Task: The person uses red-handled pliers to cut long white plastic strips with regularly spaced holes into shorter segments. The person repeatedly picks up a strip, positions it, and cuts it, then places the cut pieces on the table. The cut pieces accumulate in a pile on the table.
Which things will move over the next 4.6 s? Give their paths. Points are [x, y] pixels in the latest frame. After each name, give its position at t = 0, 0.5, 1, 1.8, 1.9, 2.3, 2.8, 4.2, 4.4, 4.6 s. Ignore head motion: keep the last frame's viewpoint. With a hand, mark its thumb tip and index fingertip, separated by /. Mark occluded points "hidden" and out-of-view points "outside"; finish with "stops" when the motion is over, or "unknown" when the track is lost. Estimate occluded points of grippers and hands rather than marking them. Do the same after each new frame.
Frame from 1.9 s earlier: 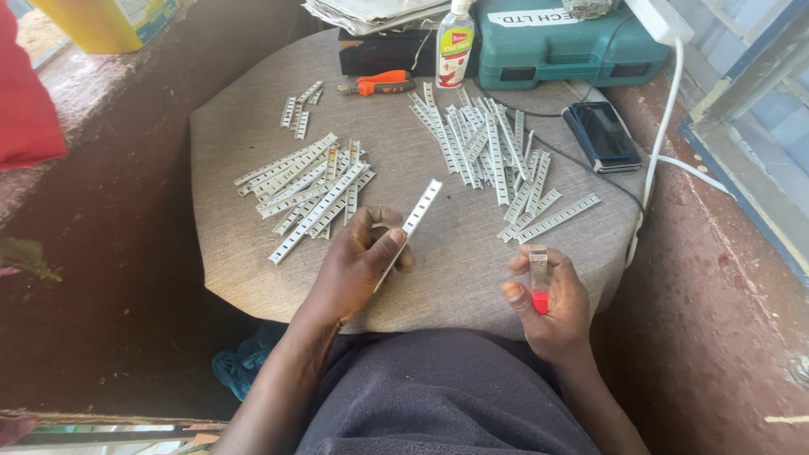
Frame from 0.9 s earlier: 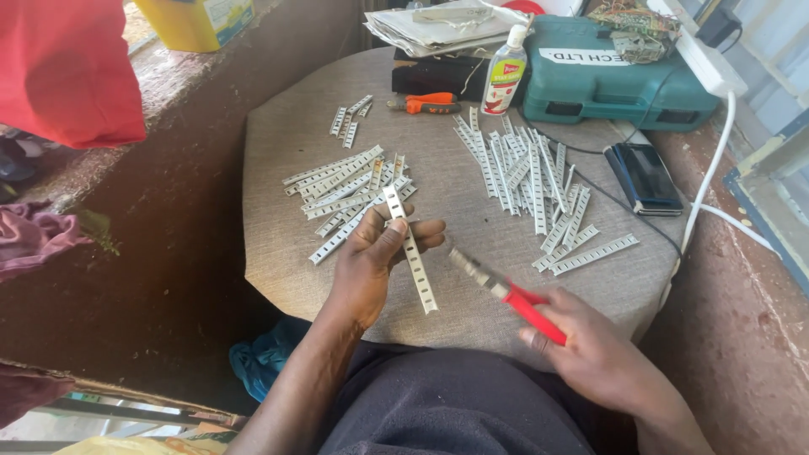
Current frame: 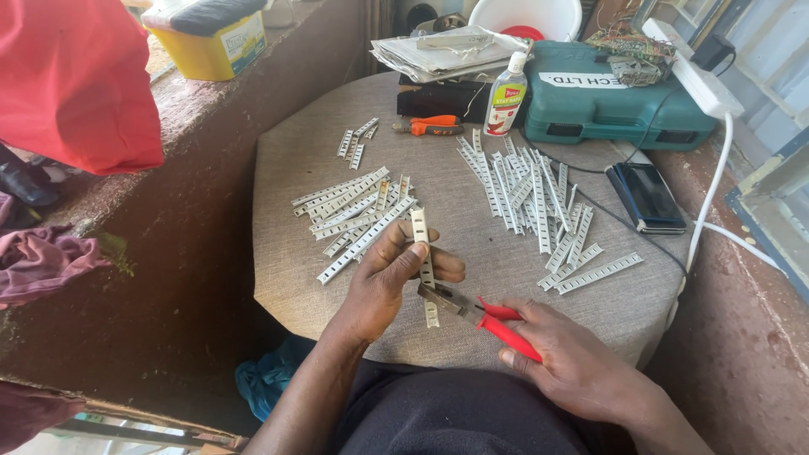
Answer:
red-handled pliers: [483, 316] [476, 307] [475, 315] [488, 296] [499, 290] [519, 294] [529, 275] [518, 288] [518, 291] [521, 293]
white slotted strip: [425, 267] [423, 254] [428, 260] [430, 274] [428, 272] [445, 232] [450, 236] [438, 265] [435, 271] [434, 278]
left hand: [422, 247]/[433, 242] [403, 215]/[429, 243] [427, 219]/[430, 247] [411, 259]/[431, 250] [412, 260]/[428, 249] [382, 247]/[412, 239] [397, 261]/[428, 267] [460, 267]/[435, 280] [465, 273]/[431, 286] [464, 281]/[432, 296]
right hand: [501, 355]/[480, 312] [500, 354]/[516, 275] [496, 343]/[499, 298] [550, 332]/[515, 270] [552, 327]/[530, 263] [541, 338]/[547, 275] [530, 321]/[509, 301] [511, 321]/[514, 304] [515, 321]/[519, 298] [521, 325]/[524, 286]

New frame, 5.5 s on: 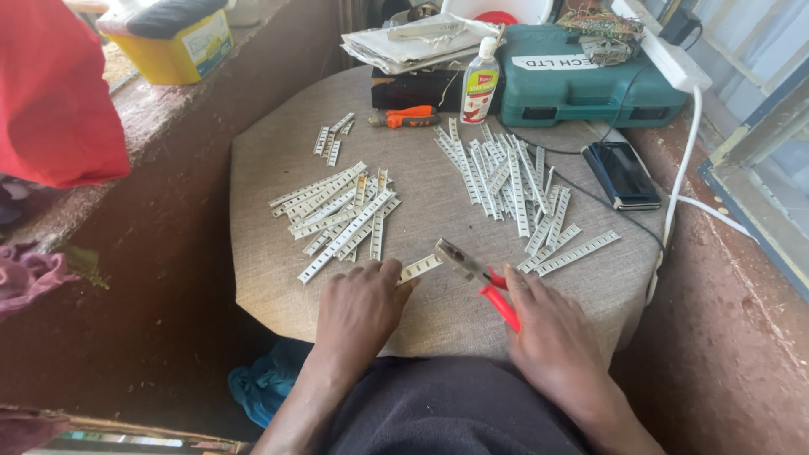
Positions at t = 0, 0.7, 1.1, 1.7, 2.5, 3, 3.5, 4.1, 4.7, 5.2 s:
red-handled pliers: [485, 282] [474, 294] [449, 302] [473, 300] [484, 326] [486, 327] [535, 246] [612, 256] [594, 246] [568, 240]
white slotted strip: [398, 277] [347, 225] [342, 211] [372, 196] [376, 241] [367, 254] [343, 201] stops
white slotted strip: [518, 193] [518, 193] [518, 193] [518, 193] [518, 193] [518, 193] [518, 193] [526, 194] [527, 182] [441, 249]
left hand: [417, 283]/[390, 287] [346, 207]/[373, 190] [335, 191]/[365, 185] [418, 249]/[424, 222] [435, 299]/[411, 269] [426, 307]/[416, 274] [395, 220]/[381, 205] [504, 222]/[524, 218] [512, 205]/[521, 196] [442, 231]/[436, 222]
right hand: [505, 331]/[507, 266] [479, 327]/[493, 337] [460, 337]/[452, 341] [484, 333]/[461, 337] [497, 355]/[465, 354] [505, 356]/[488, 366] [525, 276]/[510, 255] [591, 271]/[578, 246] [571, 268]/[562, 243] [544, 265]/[546, 242]

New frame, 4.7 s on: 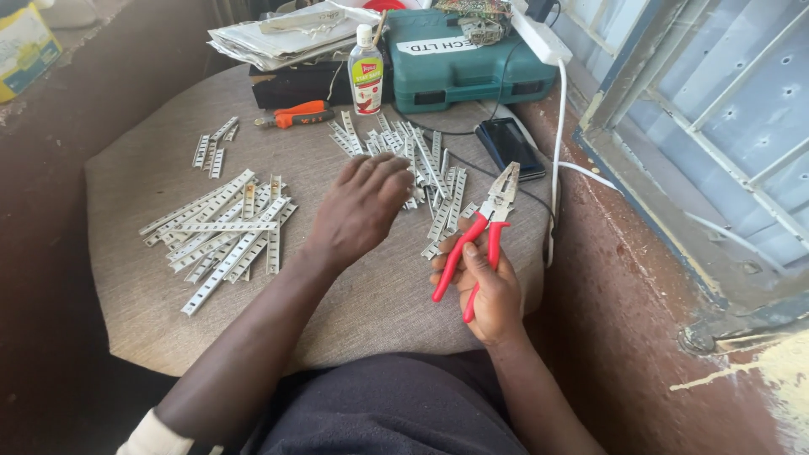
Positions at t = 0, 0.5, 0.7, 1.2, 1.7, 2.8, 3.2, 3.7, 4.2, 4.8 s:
red-handled pliers: [488, 222] [467, 219] [466, 219] [464, 219] [466, 220] [428, 281] [428, 285] [432, 284] [431, 290] [429, 292]
white slotted strip: [410, 171] [324, 254] [320, 254] [296, 265] [294, 269] [299, 289] [296, 294] [297, 301] [299, 307] [300, 308]
left hand: [407, 195]/[415, 184] [338, 232]/[333, 224] [339, 243]/[335, 221] [305, 247]/[324, 221] [305, 245]/[328, 224] [361, 281]/[342, 288] [358, 282]/[339, 292] [365, 293]/[346, 294] [366, 298]/[356, 292] [366, 301]/[362, 294]
right hand: [469, 247]/[460, 224] [447, 248]/[449, 225] [446, 249]/[446, 223] [444, 251]/[444, 223] [445, 251]/[445, 224] [430, 297]/[437, 288] [434, 292]/[423, 279] [433, 299]/[418, 272] [437, 299]/[420, 274] [432, 295]/[415, 265]

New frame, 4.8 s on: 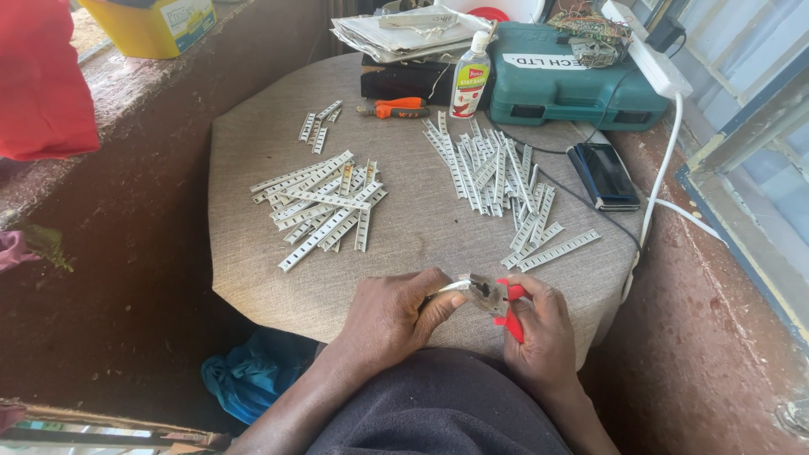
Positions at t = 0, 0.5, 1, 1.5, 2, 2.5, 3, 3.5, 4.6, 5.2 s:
red-handled pliers: [507, 305] [509, 304] [509, 322] [504, 319] [509, 311] [505, 311] [511, 307] [510, 300] [486, 306] [530, 267]
white slotted strip: [427, 292] [429, 291] [420, 303] [414, 301] [410, 294] [409, 297] [413, 295] [426, 280] [409, 259] [405, 256]
left hand: [460, 300]/[450, 292] [458, 301]/[454, 286] [458, 319]/[439, 304] [446, 315]/[436, 302] [462, 313]/[437, 294] [453, 313]/[432, 298] [453, 309]/[429, 301] [438, 297]/[437, 254] [390, 237]/[410, 235] [383, 231]/[384, 227]
right hand: [507, 309]/[500, 276] [502, 317]/[508, 277] [501, 338]/[506, 304] [496, 340]/[497, 301] [501, 324]/[512, 287] [502, 321]/[530, 259] [515, 317]/[540, 255] [513, 316]/[510, 276] [483, 312]/[478, 292] [512, 282]/[502, 271]

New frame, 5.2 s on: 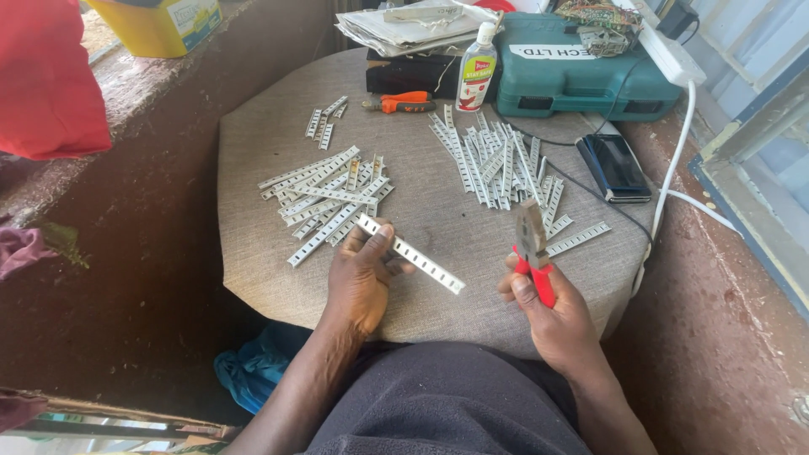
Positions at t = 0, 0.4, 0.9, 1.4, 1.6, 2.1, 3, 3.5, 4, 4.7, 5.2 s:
red-handled pliers: [536, 263] [530, 286] [482, 286] [474, 288] [472, 292] [469, 299] [468, 287] [486, 292] [500, 297] [503, 291] [494, 298]
white slotted strip: [410, 253] [371, 251] [354, 232] [352, 234] [349, 240] [348, 253] [337, 246] [360, 248] [415, 273] [399, 282] [393, 291]
left hand: [387, 228]/[388, 225] [338, 221]/[343, 226] [281, 185]/[318, 199] [280, 196]/[319, 206] [265, 202]/[310, 213] [252, 217]/[302, 224] [240, 208]/[297, 215] [279, 194]/[257, 173] [433, 282]/[435, 263] [434, 281]/[412, 293] [438, 289]/[425, 288]
right hand: [517, 279]/[507, 267] [514, 299]/[535, 328] [474, 307]/[488, 279] [468, 307]/[487, 307] [473, 307]/[493, 311] [475, 327]/[484, 279] [474, 298]/[486, 263] [497, 305]/[512, 274] [504, 311]/[520, 277] [503, 309]/[518, 255] [490, 316]/[501, 260]

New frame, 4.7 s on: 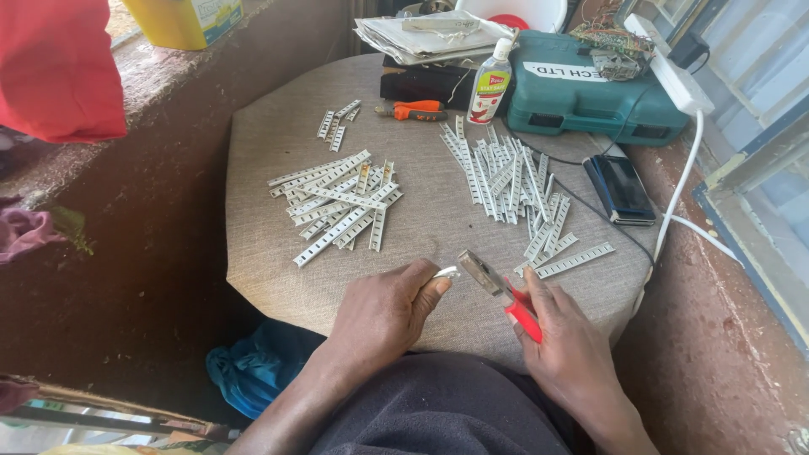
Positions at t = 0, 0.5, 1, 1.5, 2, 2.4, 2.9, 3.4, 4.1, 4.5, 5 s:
red-handled pliers: [511, 301] [502, 307] [505, 310] [507, 310] [505, 322] [509, 333] [504, 320] [524, 325] [527, 330] [522, 334] [521, 333]
white slotted strip: [412, 284] [406, 293] [395, 297] [397, 298] [395, 295] [400, 300] [397, 295] [398, 297] [413, 266] [363, 193] [358, 201]
left hand: [447, 285]/[423, 296] [452, 294]/[438, 293] [451, 298]/[431, 294] [454, 300]/[430, 298] [450, 300]/[423, 300] [459, 318]/[429, 308] [457, 314]/[428, 301] [461, 306]/[434, 299] [427, 262]/[429, 276] [375, 162]/[359, 181] [373, 171]/[354, 158]
right hand: [511, 319]/[528, 266] [497, 325]/[510, 270] [508, 320]/[518, 274] [510, 319]/[524, 268] [485, 337]/[508, 309] [494, 349]/[504, 322] [491, 336]/[526, 275] [496, 327]/[532, 275] [503, 325]/[526, 283] [499, 335]/[522, 292] [500, 334]/[522, 293]

